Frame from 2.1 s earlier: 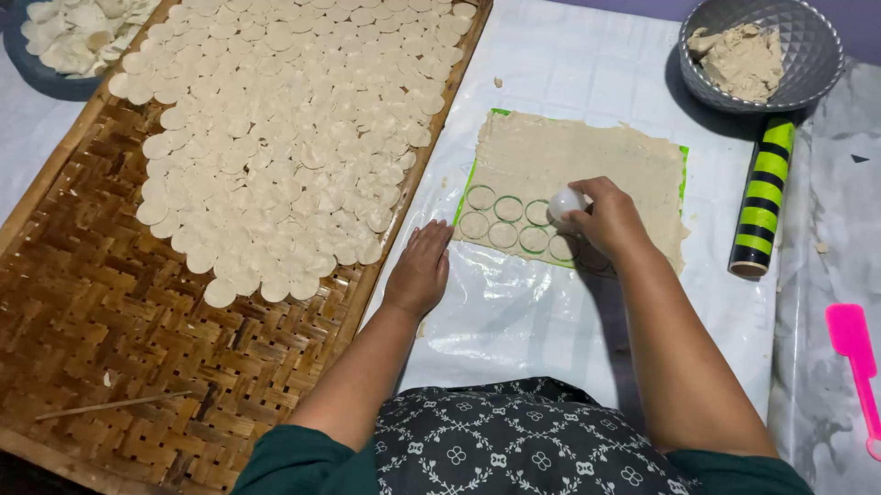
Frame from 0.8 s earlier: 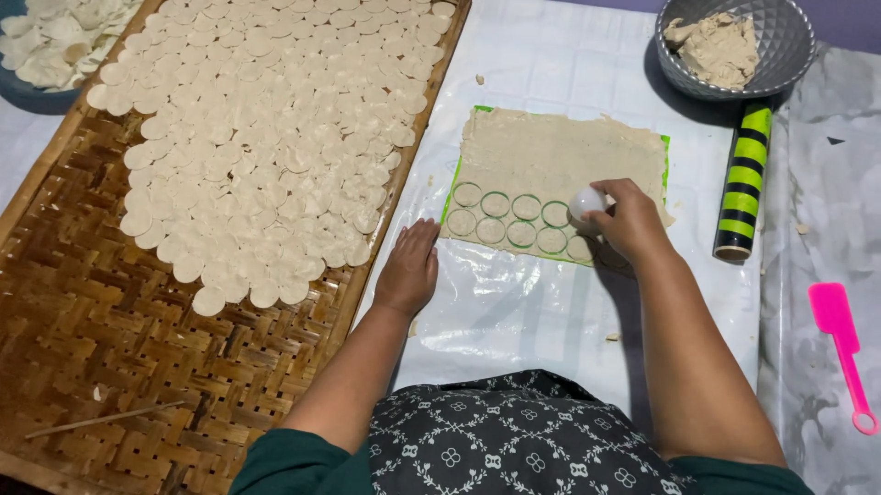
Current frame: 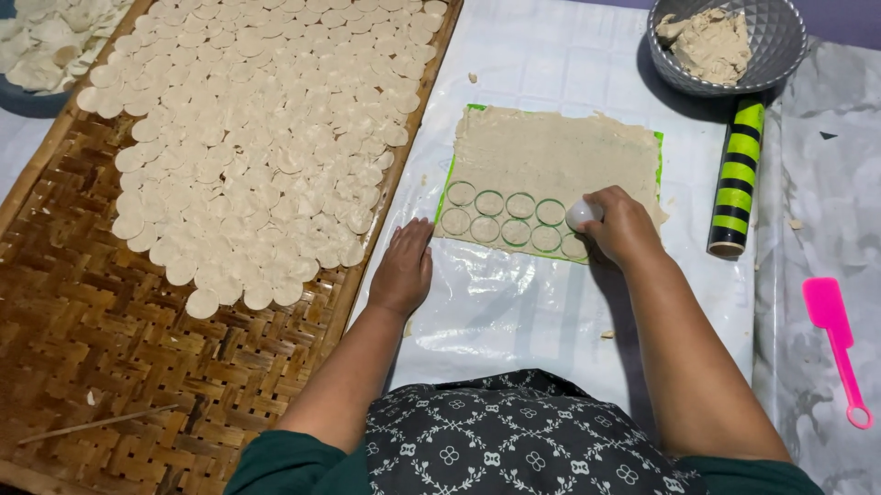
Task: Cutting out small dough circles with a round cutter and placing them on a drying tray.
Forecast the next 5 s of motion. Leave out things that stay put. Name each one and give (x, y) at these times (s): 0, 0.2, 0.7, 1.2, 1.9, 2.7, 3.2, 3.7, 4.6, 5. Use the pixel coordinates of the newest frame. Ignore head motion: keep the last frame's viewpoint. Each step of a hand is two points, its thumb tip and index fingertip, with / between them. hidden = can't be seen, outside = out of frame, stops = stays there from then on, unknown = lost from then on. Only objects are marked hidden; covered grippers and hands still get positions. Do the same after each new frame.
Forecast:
small white round cutter: (582, 214) (582, 217) (618, 217) (615, 222) (663, 211) (648, 226) (649, 222) (477, 165) (463, 170) (478, 157)
right hand: (582, 228)/(588, 200) (582, 229)/(587, 200) (616, 231)/(627, 200) (613, 236)/(622, 206) (657, 223)/(675, 196) (644, 242)/(657, 211) (650, 233)/(667, 206) (481, 178)/(478, 148) (474, 182)/(465, 159) (480, 171)/(479, 142)

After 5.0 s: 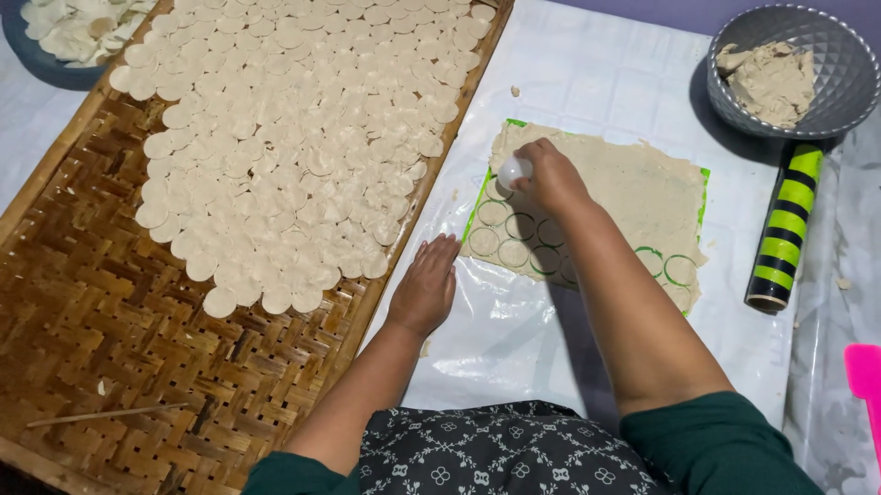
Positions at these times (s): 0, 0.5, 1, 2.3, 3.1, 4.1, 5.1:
small white round cutter: (515, 172) (530, 195) (526, 193) (559, 206) (594, 211) (610, 204) (620, 222)
right hand: (515, 187)/(517, 156) (528, 208)/(530, 179) (530, 205)/(529, 184) (559, 217)/(562, 189) (594, 226)/(600, 194) (609, 216)/(615, 187) (619, 232)/(627, 203)

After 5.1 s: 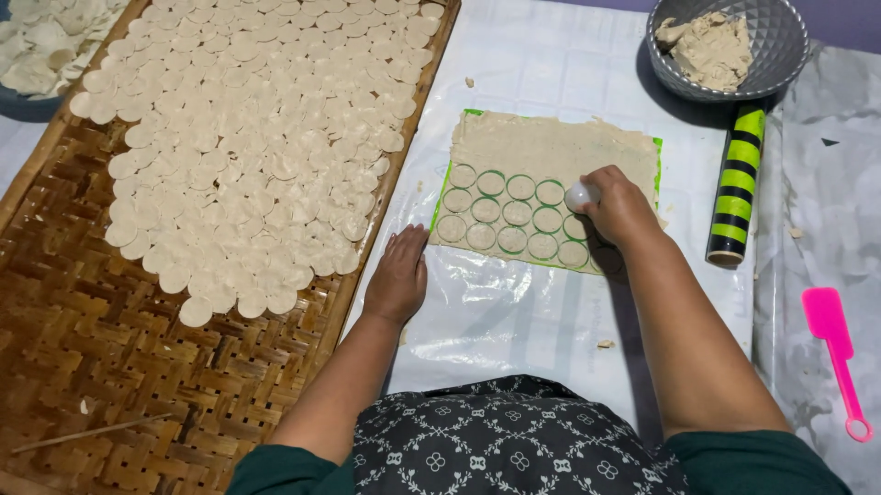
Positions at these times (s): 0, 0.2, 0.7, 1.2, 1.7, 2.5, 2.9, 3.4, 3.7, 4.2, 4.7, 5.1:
small white round cutter: (580, 197) (596, 189) (612, 200) (616, 196) (650, 204) (643, 206) (610, 166) (465, 148) (461, 150) (459, 149) (487, 137) (488, 157)
right hand: (579, 206)/(584, 178) (596, 203)/(602, 173) (612, 213)/(620, 184) (620, 205)/(628, 177) (649, 217)/(657, 187) (641, 218)/(648, 188) (609, 180)/(623, 148) (468, 161)/(457, 132) (468, 163)/(453, 139) (465, 160)/(454, 136) (488, 152)/(484, 121) (491, 169)/(484, 142)

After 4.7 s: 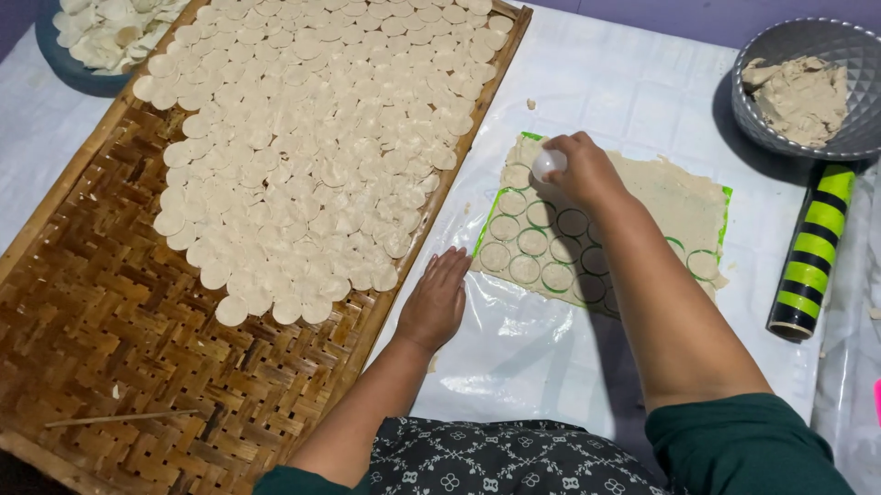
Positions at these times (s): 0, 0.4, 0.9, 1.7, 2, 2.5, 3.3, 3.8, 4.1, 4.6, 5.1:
small white round cutter: (548, 165) (546, 186) (546, 187) (577, 193) (576, 193) (611, 190) (610, 199) (648, 209) (644, 211) (642, 212) (681, 216)
right hand: (547, 181)/(547, 148) (548, 199)/(543, 169) (547, 200)/(542, 170) (579, 207)/(575, 178) (579, 206)/(576, 177) (611, 204)/(612, 171) (608, 214)/(607, 183) (648, 222)/(649, 189) (640, 225)/(643, 193) (642, 225)/(643, 193) (678, 230)/(682, 196)

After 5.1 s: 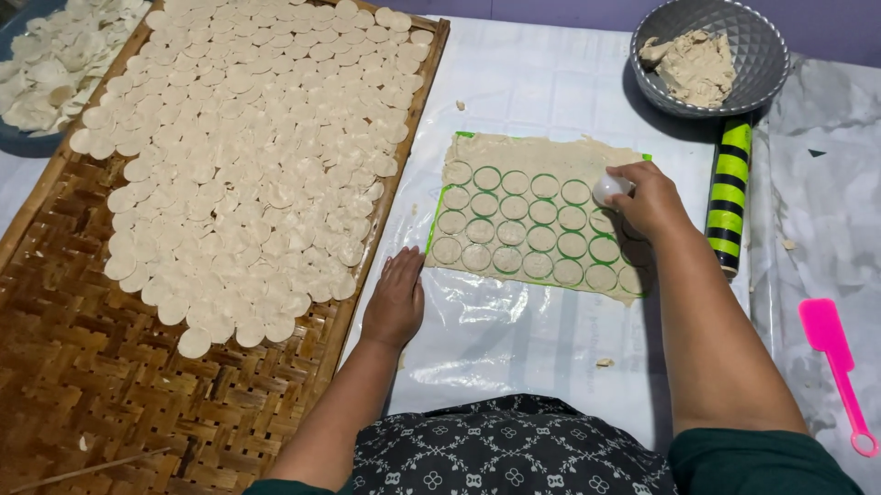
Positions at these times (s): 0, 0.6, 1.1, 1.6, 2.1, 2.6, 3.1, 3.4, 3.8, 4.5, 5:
small white round cutter: (611, 190) (607, 192) (651, 175) (637, 200) (635, 199) (529, 154) (464, 153) (462, 152) (460, 151) (493, 156) (488, 157)
right hand: (611, 203)/(609, 172) (607, 203)/(607, 175) (645, 188)/(656, 158) (634, 213)/(637, 183) (635, 211)/(638, 182) (531, 170)/(527, 139) (467, 164)/(457, 139) (463, 163)/(460, 139) (464, 159)/(461, 138) (494, 170)/(491, 143) (493, 166)/(488, 143)

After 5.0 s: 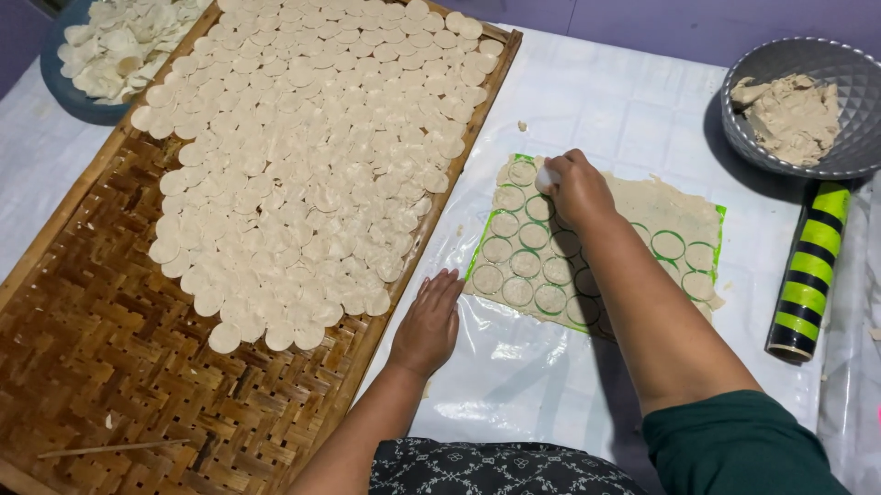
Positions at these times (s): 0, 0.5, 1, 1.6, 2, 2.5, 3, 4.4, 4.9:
small white round cutter: (546, 179) (580, 172) (577, 188) (579, 188) (614, 196) (608, 195) (639, 191) (685, 205) (678, 207)
right hand: (550, 189)/(548, 164) (581, 182)/(583, 152) (579, 202)/(580, 174) (582, 199)/(581, 171) (615, 210)/(618, 180) (613, 205)/(613, 180) (639, 198)/(646, 169) (686, 214)/(692, 184) (676, 221)/(684, 189)

